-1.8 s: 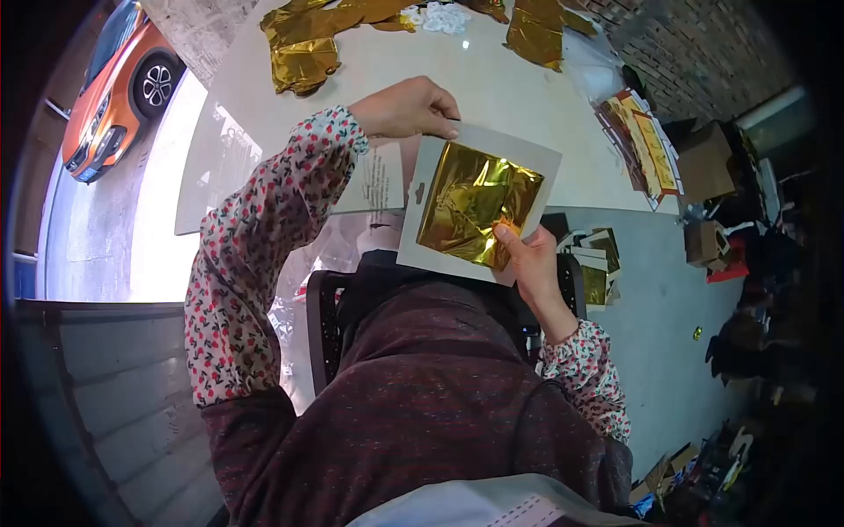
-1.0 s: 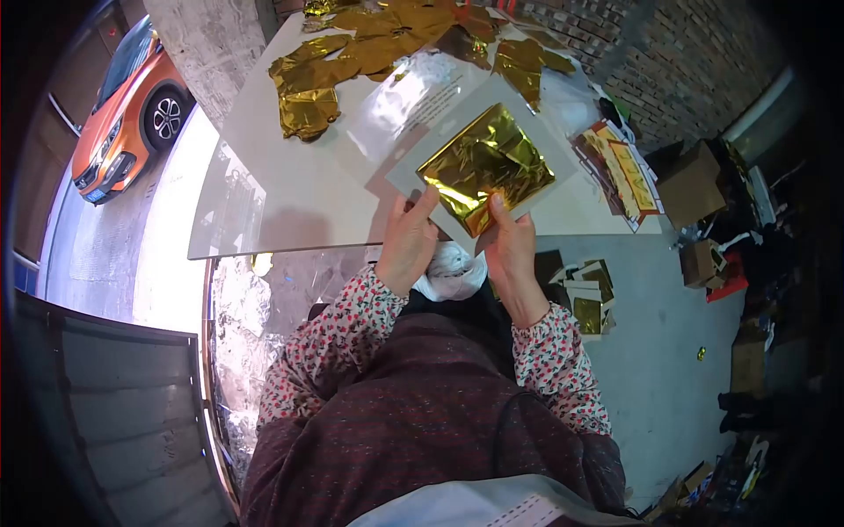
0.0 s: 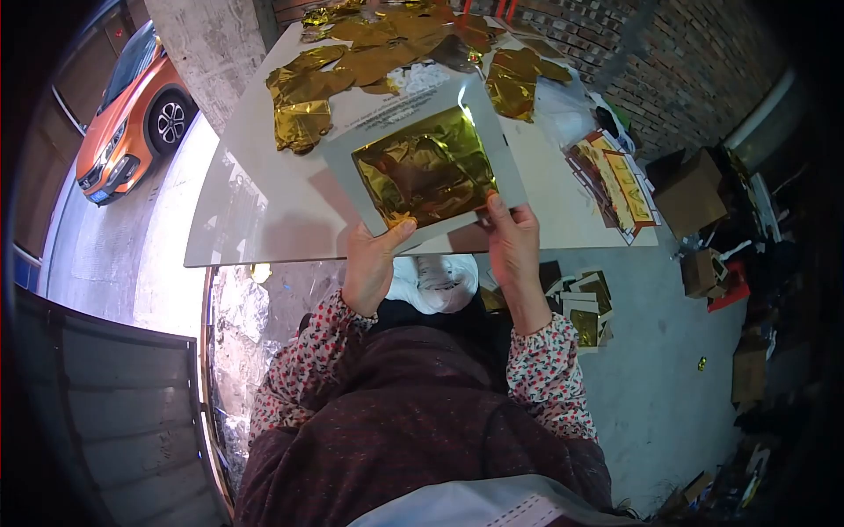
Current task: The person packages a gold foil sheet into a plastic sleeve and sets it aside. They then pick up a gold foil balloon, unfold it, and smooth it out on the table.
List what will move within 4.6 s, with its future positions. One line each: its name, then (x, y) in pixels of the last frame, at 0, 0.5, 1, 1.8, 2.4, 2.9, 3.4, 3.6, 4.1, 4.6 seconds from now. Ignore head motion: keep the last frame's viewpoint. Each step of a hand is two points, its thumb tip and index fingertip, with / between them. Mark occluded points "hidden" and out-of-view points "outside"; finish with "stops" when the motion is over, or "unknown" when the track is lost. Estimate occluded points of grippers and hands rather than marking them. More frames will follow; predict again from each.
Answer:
clear plastic sleeve with folded gold foil and white card: (422, 166) (431, 169) (429, 170) (429, 174) (418, 204) (413, 213) (405, 212) (405, 209) (422, 196) (424, 194)
left hand: (410, 223)/(406, 207) (408, 220)/(404, 204) (392, 216)/(393, 205) (388, 221)/(397, 214) (389, 218)/(372, 184) (408, 234)/(382, 187) (408, 239)/(380, 187) (408, 235)/(386, 182) (404, 223)/(396, 169) (404, 219)/(399, 165)
right hand: (491, 197)/(492, 188) (494, 202)/(494, 193) (489, 201)/(491, 192) (489, 200)/(491, 192) (466, 192)/(468, 186) (440, 186)/(440, 151) (416, 209)/(422, 167) (420, 207)/(430, 165) (492, 200)/(490, 184) (472, 237)/(476, 211)

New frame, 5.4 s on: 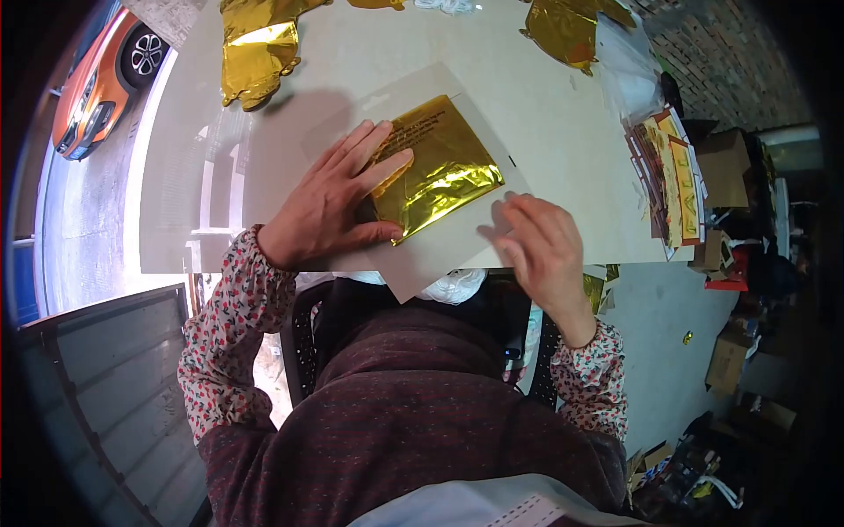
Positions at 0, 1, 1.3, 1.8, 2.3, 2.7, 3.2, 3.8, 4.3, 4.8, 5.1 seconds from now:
clear plastic sleeve with folded gold foil and white card: (426, 180) (417, 165) (418, 166) (421, 164) (439, 190) (442, 196) (441, 192) (463, 231) (466, 243) (458, 291) (465, 296)
left hand: (398, 232)/(410, 154) (394, 186)/(391, 98) (427, 302)/(434, 258) (373, 263)/(353, 209) (360, 271)/(366, 225) (362, 267)/(365, 239) (376, 270)/(365, 213) (398, 291)/(385, 234) (404, 305)/(391, 270) (358, 295)/(375, 291) (365, 293)/(379, 296)
right hand: (499, 243)/(509, 209) (445, 281)/(451, 226) (455, 283)/(462, 232) (506, 213)/(511, 189) (504, 270)/(516, 223) (503, 271)/(514, 239) (512, 254)/(517, 214) (531, 274)/(528, 274) (518, 281)/(512, 262) (490, 324)/(487, 311) (495, 324)/(491, 315)

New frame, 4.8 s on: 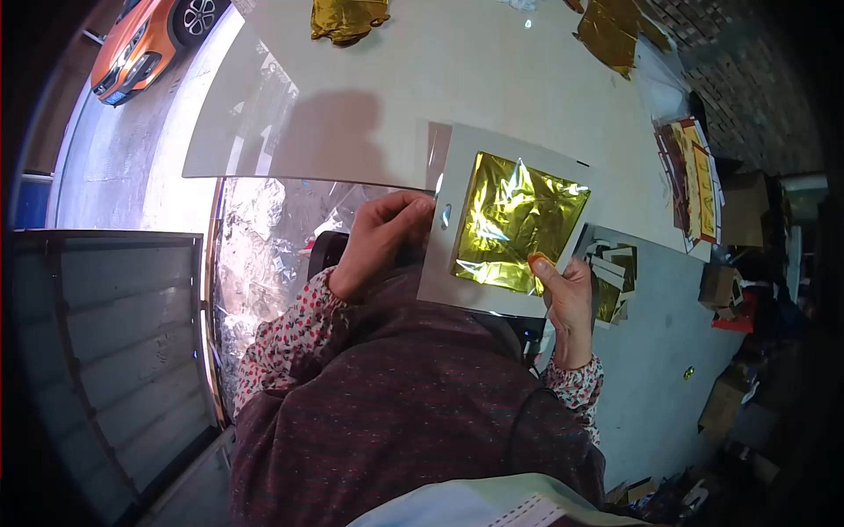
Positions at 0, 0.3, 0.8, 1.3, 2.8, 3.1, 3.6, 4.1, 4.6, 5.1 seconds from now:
clear plastic sleeve with folded gold foil and white card: (512, 221) (517, 227) (517, 230) (510, 238) (541, 211) (537, 212) (535, 226) (531, 235) (532, 213) (535, 220)
left hand: (421, 206)/(434, 210) (429, 204)/(440, 212) (431, 194)/(438, 206) (421, 158)/(425, 190) (452, 219)/(453, 227) (447, 203)/(458, 215) (452, 229)/(454, 221) (437, 215)/(450, 237) (454, 216)/(464, 215) (441, 221)/(455, 230)
right hand: (535, 263)/(532, 251) (537, 266)/(534, 259) (536, 266)/(530, 262) (529, 272)/(525, 268) (555, 255)/(552, 247) (553, 253)/(550, 246) (550, 261)/(547, 253) (545, 262)/(542, 253) (547, 252)/(543, 245) (552, 256)/(546, 250)

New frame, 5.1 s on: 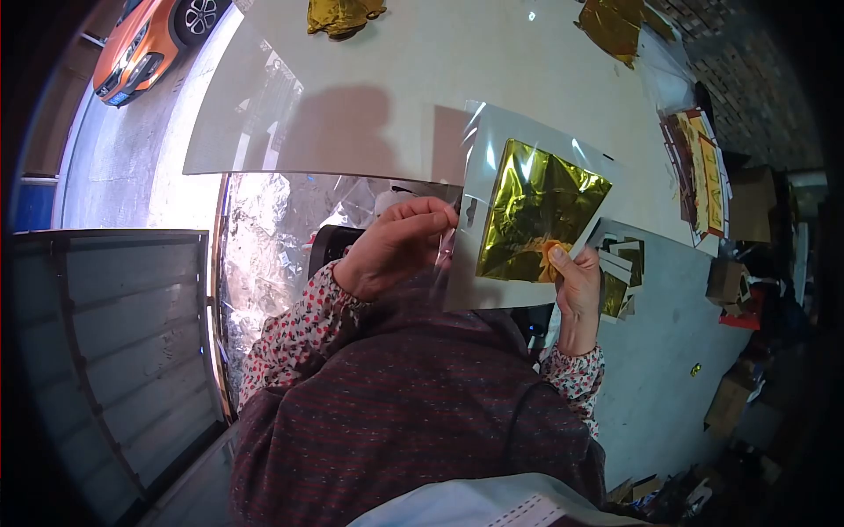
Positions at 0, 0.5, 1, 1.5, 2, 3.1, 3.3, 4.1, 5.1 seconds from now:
clear plastic sleeve with folded gold foil and white card: (535, 211) (524, 215) (517, 219) (515, 194) (498, 196) (460, 188) (455, 187) (454, 184) (493, 217)
left hand: (436, 212)/(451, 221) (434, 192)/(439, 195) (426, 182)/(426, 190) (442, 224)/(453, 206) (445, 230)/(453, 221) (429, 237)/(439, 211) (435, 236)/(444, 212) (435, 241)/(451, 223) (401, 188)/(416, 193)
right hand: (553, 249)/(547, 243) (544, 253)/(539, 248) (537, 251)/(532, 246) (534, 233)/(530, 228) (579, 240)/(579, 233) (513, 241)/(517, 244) (502, 241)/(507, 245) (502, 239)/(502, 242) (530, 259)/(529, 241)

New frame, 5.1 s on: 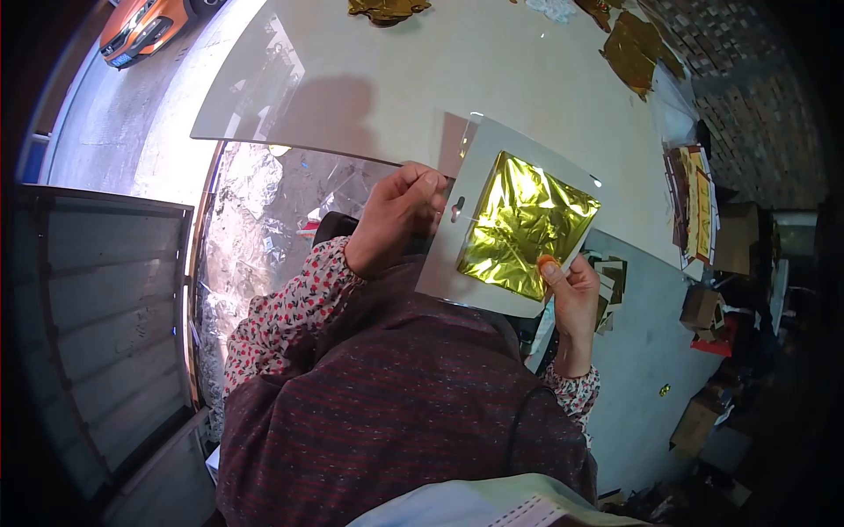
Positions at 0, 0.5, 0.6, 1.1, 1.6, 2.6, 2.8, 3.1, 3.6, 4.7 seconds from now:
clear plastic sleeve with folded gold foil and white card: (517, 221) (523, 221) (522, 221) (522, 223) (519, 236) (523, 208) (517, 197) (506, 186) (503, 183) (499, 179)
left hand: (434, 182)/(446, 189) (443, 207)/(461, 191) (445, 211)/(460, 195) (444, 214)/(451, 218) (444, 228)/(455, 241) (455, 225)/(465, 191) (464, 235)/(469, 216) (475, 224)/(476, 212) (464, 217)/(473, 204) (482, 219)/(489, 198)
right hand: (544, 265)/(543, 248) (548, 260)/(547, 246) (547, 261)/(546, 247) (546, 263)/(544, 247) (543, 266)/(537, 250) (542, 250)/(541, 237) (536, 238)/(536, 226) (526, 229)/(525, 217) (533, 231)/(520, 226) (601, 202)/(599, 189)

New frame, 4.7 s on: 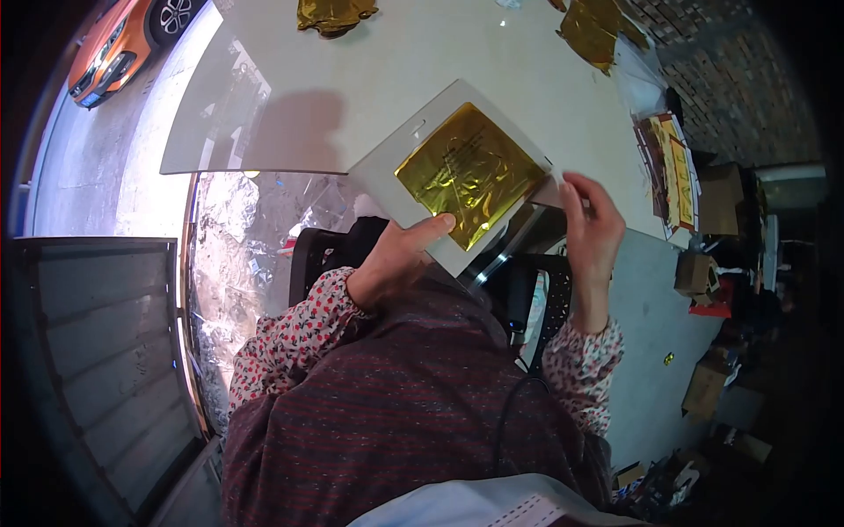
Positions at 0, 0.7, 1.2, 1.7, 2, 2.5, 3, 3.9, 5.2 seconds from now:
clear plastic sleeve with folded gold foil and white card: (463, 175) (461, 133) (456, 128) (463, 131) (463, 128) (461, 127) (458, 127) (452, 118) (471, 101)
left hand: (450, 218)/(456, 195) (446, 190)/(456, 193) (397, 106)/(405, 78) (398, 97)/(412, 71) (397, 97)/(410, 73) (401, 98)/(410, 72) (402, 100)/(411, 72) (404, 105)/(424, 75) (427, 103)/(434, 63)
right hand: (570, 184)/(567, 172) (519, 152)/(522, 119) (518, 166)/(522, 143) (490, 205)/(497, 174) (466, 219)/(480, 175) (454, 233)/(477, 174) (451, 231)/(465, 172) (433, 204)/(452, 137) (616, 86)/(625, 89)

